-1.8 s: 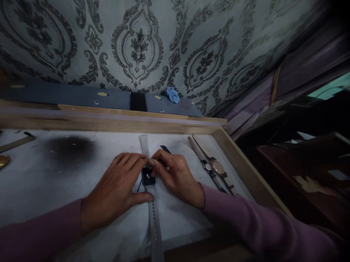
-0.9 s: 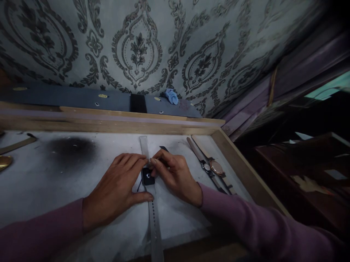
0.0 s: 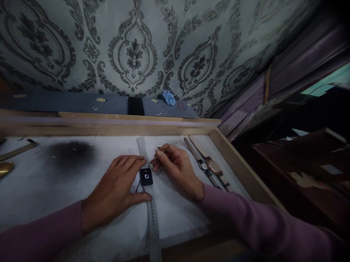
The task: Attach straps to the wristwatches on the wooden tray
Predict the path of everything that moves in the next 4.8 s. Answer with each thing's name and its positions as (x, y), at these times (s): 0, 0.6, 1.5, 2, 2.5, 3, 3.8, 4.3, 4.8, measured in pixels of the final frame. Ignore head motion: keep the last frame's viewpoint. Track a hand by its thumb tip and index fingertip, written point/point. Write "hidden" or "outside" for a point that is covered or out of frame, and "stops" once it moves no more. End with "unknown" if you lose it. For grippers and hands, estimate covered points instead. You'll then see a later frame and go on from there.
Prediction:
black smartwatch with white straps: (146, 177) (143, 166) (143, 170) (154, 163) (159, 172) (163, 179) (167, 175) (165, 174) (155, 174)
left hand: (150, 195)/(149, 165) (140, 157)/(135, 144) (147, 160)/(144, 163) (153, 154)/(148, 160) (165, 161)/(155, 178) (169, 157)/(164, 170) (173, 136)/(179, 164) (164, 131)/(177, 163) (154, 120)/(161, 150)
right hand: (155, 152)/(157, 159) (151, 163)/(152, 169) (143, 171)/(147, 167) (148, 173)/(156, 182) (155, 184)/(166, 193) (167, 196)/(177, 202) (165, 192)/(165, 199) (162, 193)/(167, 198) (155, 194)/(162, 199)

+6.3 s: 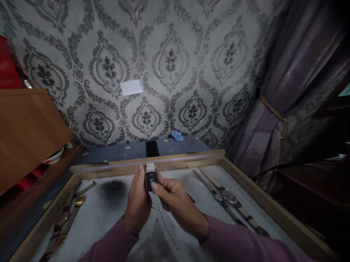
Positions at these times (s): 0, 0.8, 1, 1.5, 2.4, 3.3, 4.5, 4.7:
black smartwatch with white straps: (151, 180) (143, 183) (140, 182) (144, 184) (147, 190) hidden (165, 208) (166, 210)
small thin metal tool: hidden hidden hidden (170, 186) (154, 185) (168, 200) hidden hidden
left hand: (145, 164)/(157, 171) (137, 162)/(149, 173) (143, 166)/(147, 172) (149, 170)/(150, 172) (142, 169)/(153, 177) unknown
right hand: (151, 183)/(161, 199) (143, 187)/(154, 205) (149, 189)/(153, 200) (164, 170)/(160, 180) (165, 185)/(154, 184) (167, 189)/(165, 203) (168, 228)/(162, 234) (168, 232)/(161, 236)

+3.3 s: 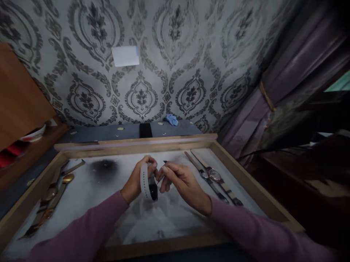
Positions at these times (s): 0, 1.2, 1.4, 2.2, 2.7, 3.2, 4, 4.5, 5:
black smartwatch with white straps: hidden (157, 184) (157, 186) (157, 195) (158, 191) (161, 202) (158, 188) stops
small thin metal tool: (161, 176) hidden hidden hidden hidden hidden (163, 175) (155, 178) (163, 166)
right hand: (161, 166)/(158, 179) (159, 201)/(152, 206) (158, 204)/(151, 207) (166, 190)/(160, 199) (159, 180)/(159, 191) (158, 182)/(164, 194) (162, 166)/(162, 176) (156, 176)/(157, 174) (162, 166)/(163, 163)

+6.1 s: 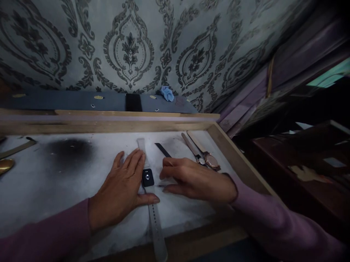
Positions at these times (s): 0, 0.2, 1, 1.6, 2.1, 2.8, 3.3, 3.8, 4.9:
small thin metal tool: (161, 186) (161, 188) (149, 173) (151, 165) stops
right hand: (166, 186)/(164, 183) (169, 184)/(168, 190) (150, 173)/(148, 175) (151, 161)/(153, 169) (151, 160)/(153, 167) (151, 160)/(154, 168) stops

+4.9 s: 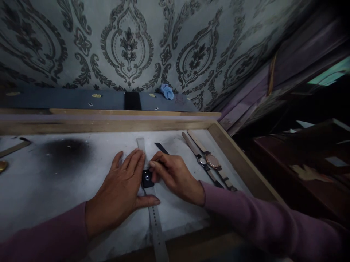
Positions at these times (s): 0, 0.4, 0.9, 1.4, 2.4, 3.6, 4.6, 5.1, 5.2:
black smartwatch with white straps: (147, 178) (147, 179) (147, 179) (148, 179) (147, 174) (154, 170) (147, 179) stops
small thin metal tool: (150, 166) (149, 166) (148, 167) hidden hidden hidden hidden (163, 167) (160, 167)
left hand: (160, 200)/(149, 158) (160, 199)/(150, 159) (159, 200)/(150, 160) (159, 199)/(151, 159) (145, 166)/(149, 160) (154, 176)/(161, 148) (155, 191)/(157, 156) (157, 200)/(155, 155) (158, 201)/(154, 155)
right hand: (150, 163)/(152, 172) (149, 163)/(150, 171) (147, 164)/(148, 172) (147, 165)/(148, 173) (145, 176)/(150, 165) unknown

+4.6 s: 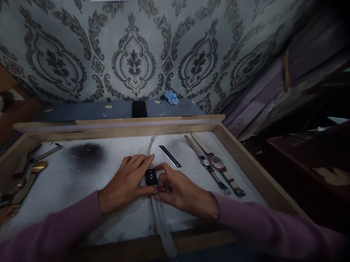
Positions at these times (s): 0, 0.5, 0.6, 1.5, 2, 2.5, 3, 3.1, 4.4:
small thin metal tool: hidden (164, 166) (161, 165) (151, 163) stops
left hand: (158, 188)/(160, 157) (160, 196)/(158, 156) (161, 196)/(157, 156) (160, 200)/(154, 156) (160, 198)/(153, 156) (161, 198)/(155, 156) (161, 198)/(154, 163) (161, 198)/(153, 165) (161, 198)/(154, 156)
right hand: (154, 196)/(153, 175) (162, 165)/(158, 173) (161, 162)/(157, 173) (150, 159)/(152, 165) (150, 158)/(152, 163) (149, 160)/(152, 164) (148, 163)/(150, 170) (147, 163)/(149, 170) (148, 160)/(151, 167)

